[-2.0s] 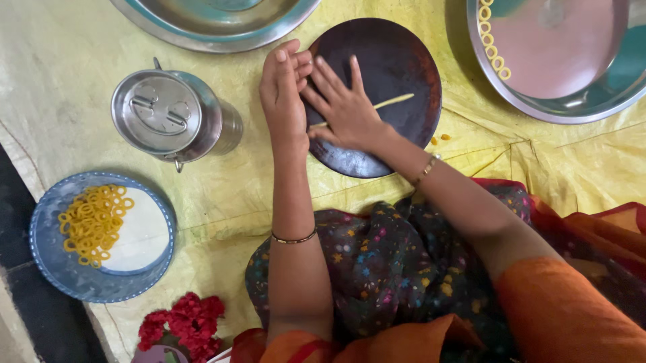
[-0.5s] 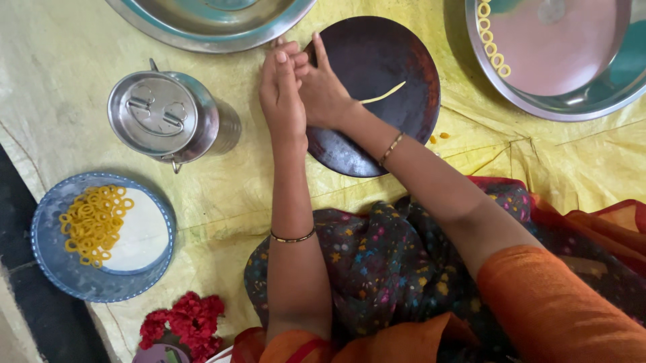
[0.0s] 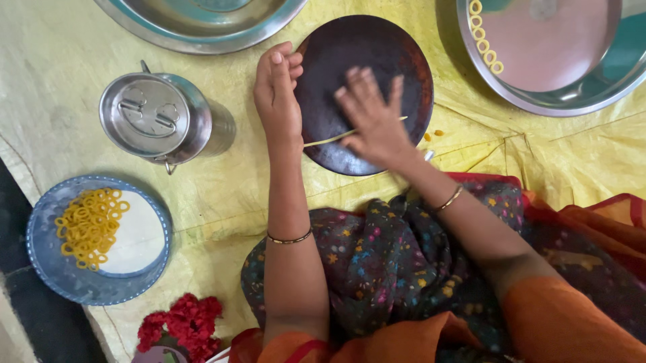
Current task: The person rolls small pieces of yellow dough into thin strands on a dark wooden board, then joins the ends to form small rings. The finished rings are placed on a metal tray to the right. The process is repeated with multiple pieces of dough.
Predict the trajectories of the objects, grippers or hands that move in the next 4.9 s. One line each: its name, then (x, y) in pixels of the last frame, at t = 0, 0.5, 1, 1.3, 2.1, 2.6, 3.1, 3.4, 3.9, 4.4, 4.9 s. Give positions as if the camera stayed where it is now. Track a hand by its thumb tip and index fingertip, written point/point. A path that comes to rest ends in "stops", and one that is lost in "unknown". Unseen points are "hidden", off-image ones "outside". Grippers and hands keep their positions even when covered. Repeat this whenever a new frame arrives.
yellow dough strand: (349, 133) (356, 111) (356, 129) (355, 109) (358, 127) (359, 111) (357, 128) (362, 108) (359, 108) (390, 100) (384, 90)
left hand: (273, 56)/(291, 45) (280, 56)/(298, 49) (283, 56)/(302, 50) (285, 57)/(302, 52) (295, 59)/(306, 53) (298, 60)/(308, 55) (302, 61)/(310, 56) (293, 60)/(307, 52) (336, 75)/(333, 63) (385, 107)/(386, 96) (377, 93)/(378, 95)
right hand: (337, 141)/(340, 88) (366, 58)/(377, 13) (372, 99)/(390, 55) (372, 52)/(393, 9) (395, 82)/(419, 41) (391, 48)/(413, 7) (390, 87)/(414, 44) (405, 36)/outside (406, 102)/(409, 93) (421, 92)/(426, 89) (407, 104)/(406, 98)

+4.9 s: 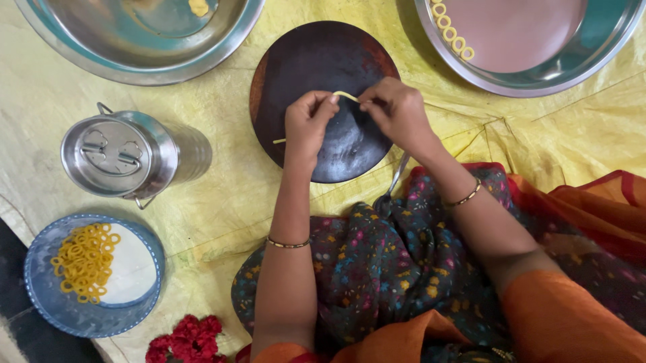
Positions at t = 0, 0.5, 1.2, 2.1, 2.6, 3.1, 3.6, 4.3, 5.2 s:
yellow dough strand: (341, 94) (342, 99) hidden hidden hidden hidden hidden (317, 128) (317, 128)
left hand: (335, 98)/(338, 99) (341, 103)/(344, 102) (336, 102)/(343, 107) (337, 104)/(343, 106) (339, 106)/(344, 111) (337, 108)/(340, 111) (332, 104)/(328, 101) (340, 100)/(336, 98) (346, 103)/(345, 104)
right hand: (366, 105)/(364, 99) (350, 108)/(351, 89) (355, 103)/(347, 88) (351, 107)/(350, 101) (347, 111)/(343, 101) (348, 109)/(347, 104) (353, 97)/(348, 90) (353, 98)/(353, 76) (354, 97)/(352, 76)

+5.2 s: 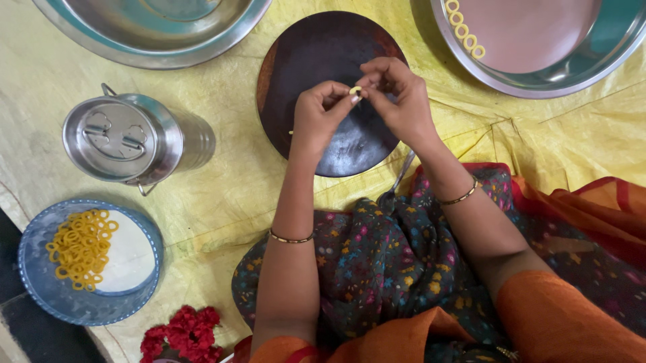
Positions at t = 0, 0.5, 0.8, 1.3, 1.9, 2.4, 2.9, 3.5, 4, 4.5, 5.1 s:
yellow dough ring: (355, 93) (354, 97) (341, 86) (334, 84) (331, 79) (328, 81) (316, 77) (320, 73) (347, 83) (368, 81) (498, 52)
left hand: (356, 96)/(356, 98) (348, 90)/(353, 96) (342, 93)/(343, 84) (326, 82)/(334, 83) (313, 76)/(329, 80) (319, 77)/(328, 82) (307, 71)/(315, 78) (309, 73)/(319, 76) (339, 98)/(345, 86) (357, 97)/(362, 84) (346, 86)/(348, 87)
right hand: (366, 90)/(366, 69) (362, 86)/(360, 68) (368, 85)/(368, 74) (363, 95)/(366, 81) (361, 94)/(363, 81) (359, 95)/(362, 82) (360, 95)/(362, 82) (360, 96)/(362, 83) (367, 94)/(369, 78) (375, 84)/(373, 76) (508, 48)/(508, 42)

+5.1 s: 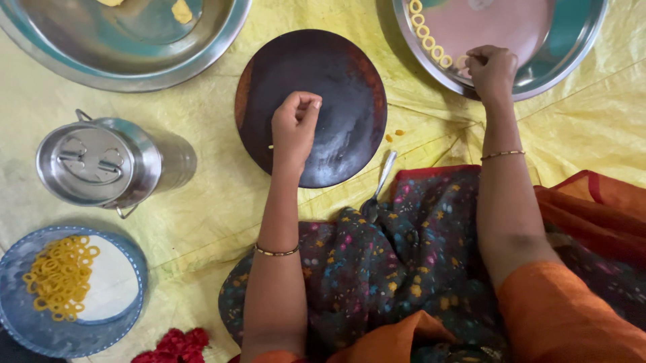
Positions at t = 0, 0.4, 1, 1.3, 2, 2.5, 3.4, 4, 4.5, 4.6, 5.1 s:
yellow dough strand: (272, 147) (272, 147) (272, 147) (272, 147) (272, 147) (314, 113) (298, 110) (332, 144) (306, 109) (306, 104) (330, 148)
left hand: (318, 102)/(320, 102) (319, 102)/(318, 94) (284, 99)/(275, 81) (267, 96)/(269, 98) (268, 94)/(265, 89) (262, 93)/(265, 90) (259, 92)/(261, 90) (248, 91)/(248, 86) (237, 89)/(238, 86) stops
right hand: (470, 58)/(470, 52) (463, 62)/(464, 57) (469, 45)/(476, 28) (334, 104)/(329, 89) (358, 88)/(360, 74) (271, 120)/(263, 71) (257, 79)/(256, 28) (297, 194)/(286, 144) (252, 80)/(255, 27) (247, 85)/(248, 33) (282, 204)/(273, 155)

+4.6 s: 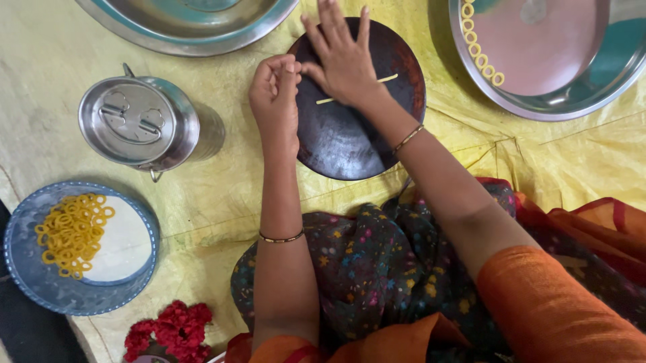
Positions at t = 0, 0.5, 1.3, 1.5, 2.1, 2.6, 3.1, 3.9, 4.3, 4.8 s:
yellow dough strand: (355, 91) (370, 138) (369, 131) (363, 123) (359, 128) (352, 101) (346, 119) (352, 81) (360, 131) (367, 98)
left hand: (292, 64)/(294, 61) (294, 68)/(296, 63) (297, 64)/(299, 59) (298, 64)/(300, 58) (295, 63)/(300, 59) (297, 64)/(302, 62) (286, 61)/(301, 62) (277, 59)/(301, 63) (281, 59)/(303, 62) (283, 61)/(303, 66)
right hand: (298, 65)/(307, 14) (313, 188)/(312, 138) (299, 165)/(303, 122) (292, 132)/(290, 91) (325, 132)/(330, 85) (326, 47)/(346, 7) (341, 110)/(345, 64) (329, 36)/(345, 7) (340, 144)/(344, 96) (339, 56)/(348, 13)

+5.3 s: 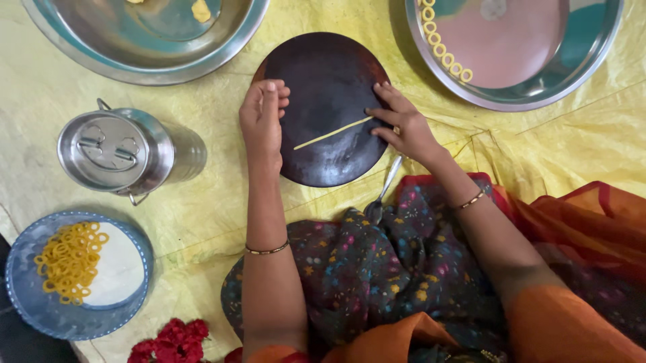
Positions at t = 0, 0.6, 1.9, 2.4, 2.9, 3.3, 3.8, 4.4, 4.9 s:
yellow dough strand: (334, 132) (353, 123) (349, 113) (343, 125) (336, 137) (339, 124) (341, 108) (336, 106) (338, 93)
left hand: (271, 85)/(282, 86) (343, 122)/(339, 107) (348, 113)/(348, 110) (349, 115)/(352, 116) (347, 117)/(351, 121) (347, 119)/(349, 122) (346, 115)/(342, 100) (353, 117)/(349, 105) (345, 110)/(343, 108)
right hand: (373, 132)/(368, 107) (379, 115)/(377, 107) (364, 116)/(363, 94) (361, 111)/(365, 92) (357, 121)/(349, 110) (358, 121)/(355, 115) (360, 112)/(360, 88) (357, 108)/(353, 90) (355, 112)/(355, 86)

